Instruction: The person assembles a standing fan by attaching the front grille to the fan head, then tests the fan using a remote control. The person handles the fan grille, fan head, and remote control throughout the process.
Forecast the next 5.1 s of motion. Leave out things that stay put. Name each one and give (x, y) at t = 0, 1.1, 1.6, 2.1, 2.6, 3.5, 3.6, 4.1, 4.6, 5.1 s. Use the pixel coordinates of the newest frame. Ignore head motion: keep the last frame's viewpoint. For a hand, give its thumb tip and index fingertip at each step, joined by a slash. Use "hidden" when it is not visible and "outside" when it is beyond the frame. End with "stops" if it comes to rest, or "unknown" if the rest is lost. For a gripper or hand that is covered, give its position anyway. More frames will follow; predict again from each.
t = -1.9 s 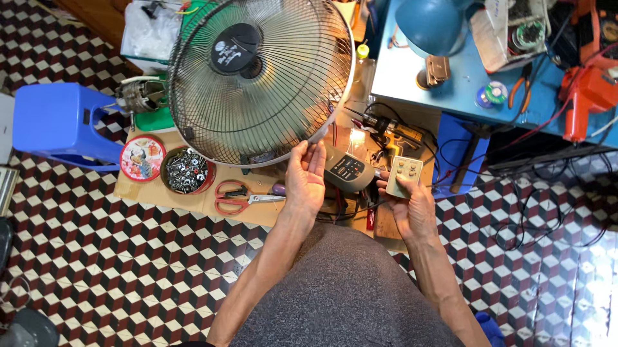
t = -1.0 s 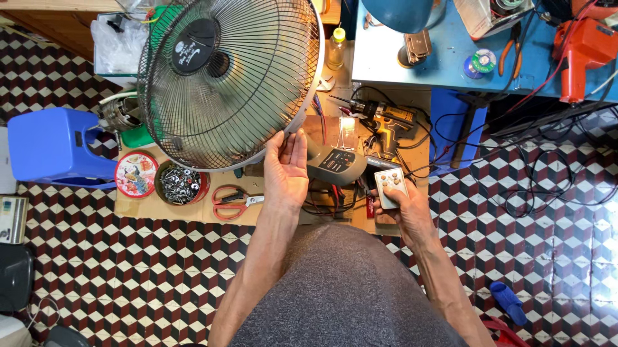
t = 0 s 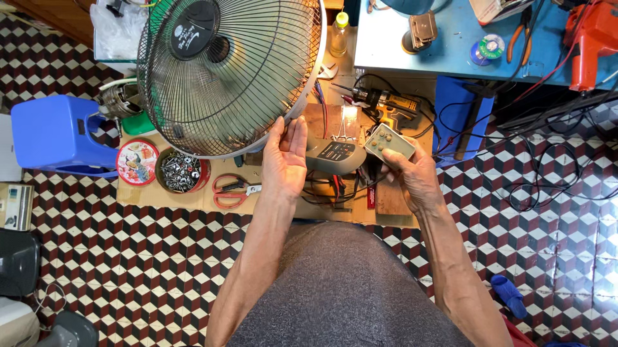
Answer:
beige remote control: (389, 146) (392, 139) (385, 144) (362, 141) (347, 131) (350, 125) (352, 125) (352, 125) (348, 125) (349, 130)
right hand: (388, 152)/(391, 140) (393, 141)/(397, 130) (392, 146)/(392, 137) (380, 141)/(381, 132) (369, 132)/(371, 123) (369, 130)/(370, 119) (370, 130)/(372, 119) (367, 132)/(371, 121) stops

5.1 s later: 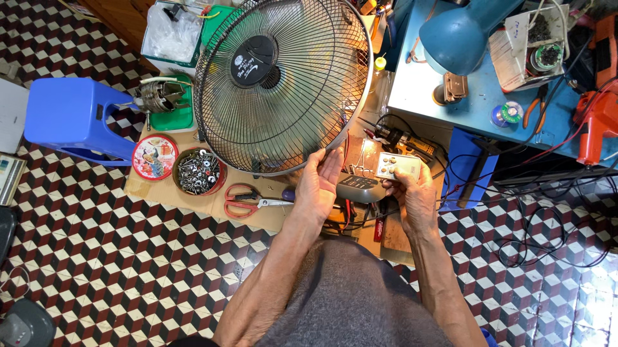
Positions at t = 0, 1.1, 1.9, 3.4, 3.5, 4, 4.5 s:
electric fan with wire grille: (284, 85) (289, 81) (282, 70) (284, 81) (284, 81) (282, 87) (279, 91)
beige remote control: (399, 168) (428, 101) (410, 66) (411, 80) (412, 81) (423, 171) (403, 173)
right hand: (398, 172)/(401, 160) (423, 106)/(423, 103) (322, 148)/(322, 140) (402, 91)/(419, 82) (401, 96)/(421, 90) (419, 177)/(418, 167) (399, 177)/(400, 166)

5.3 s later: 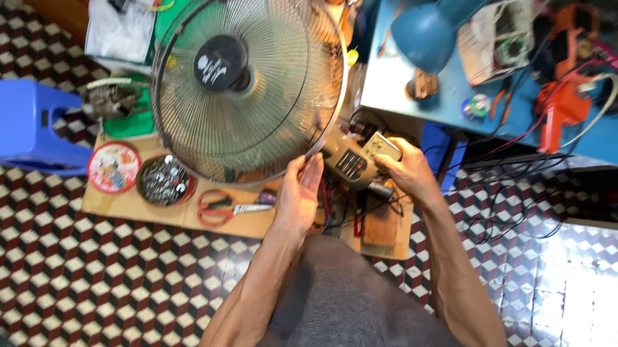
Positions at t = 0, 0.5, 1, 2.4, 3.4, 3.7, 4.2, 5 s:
beige remote control: (381, 150) (390, 79) (391, 72) (370, 151) (368, 167) (359, 168) (377, 72) (387, 69)
left hand: (300, 157)/(308, 157) (301, 160)/(309, 159) (302, 160)/(309, 161) (298, 157)/(304, 159) (300, 163)/(307, 163) (301, 162)/(308, 162) (296, 158)/(308, 160) (298, 170)/(308, 166)
right hand: (377, 155)/(380, 142) (390, 87)/(391, 84) (372, 121)/(363, 118) (373, 152)/(372, 141) (360, 176)/(359, 162) (354, 174)/(349, 163) (376, 96)/(376, 75) (389, 183)/(407, 162)

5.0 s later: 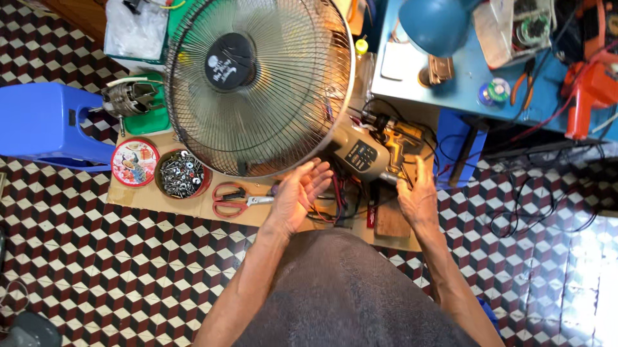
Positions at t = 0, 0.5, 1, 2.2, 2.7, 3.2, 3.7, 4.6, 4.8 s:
left hand: (307, 166)/(316, 161) (215, 191)/(236, 192) (139, 111)/(138, 103) (355, 145)/(372, 128) outside outside outside outside outside
right hand: (400, 178)/(419, 155) (403, 149)/(401, 139) (358, 160)/(350, 163) outside outside outside outside outside outside/(602, 253)

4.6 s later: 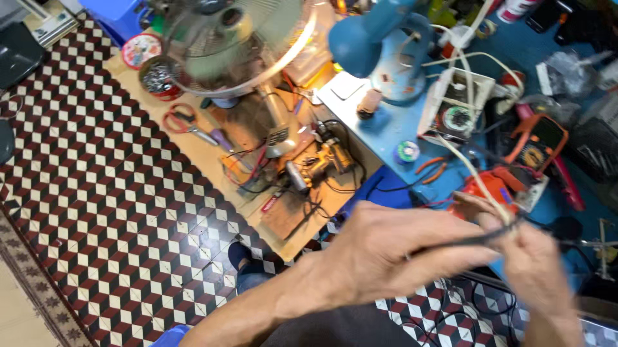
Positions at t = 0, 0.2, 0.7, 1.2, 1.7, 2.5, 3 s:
electric fan with wire grille: (241, 40) (241, 40) (241, 40) (241, 40) (241, 40) (252, 32) (247, 19)
black power cord with white end: (464, 241) (336, 208) outside (32, 46) outside (276, 2) outside
left hand: (477, 257)/(478, 238) (272, 251)/(292, 227) outside (100, 115)/(108, 99) (100, 7)/(119, 19) outside outside
right hand: (481, 228)/(469, 199) (278, 254)/(273, 229) outside outside outside (285, 93)/(275, 97) (261, 72)/(259, 64)

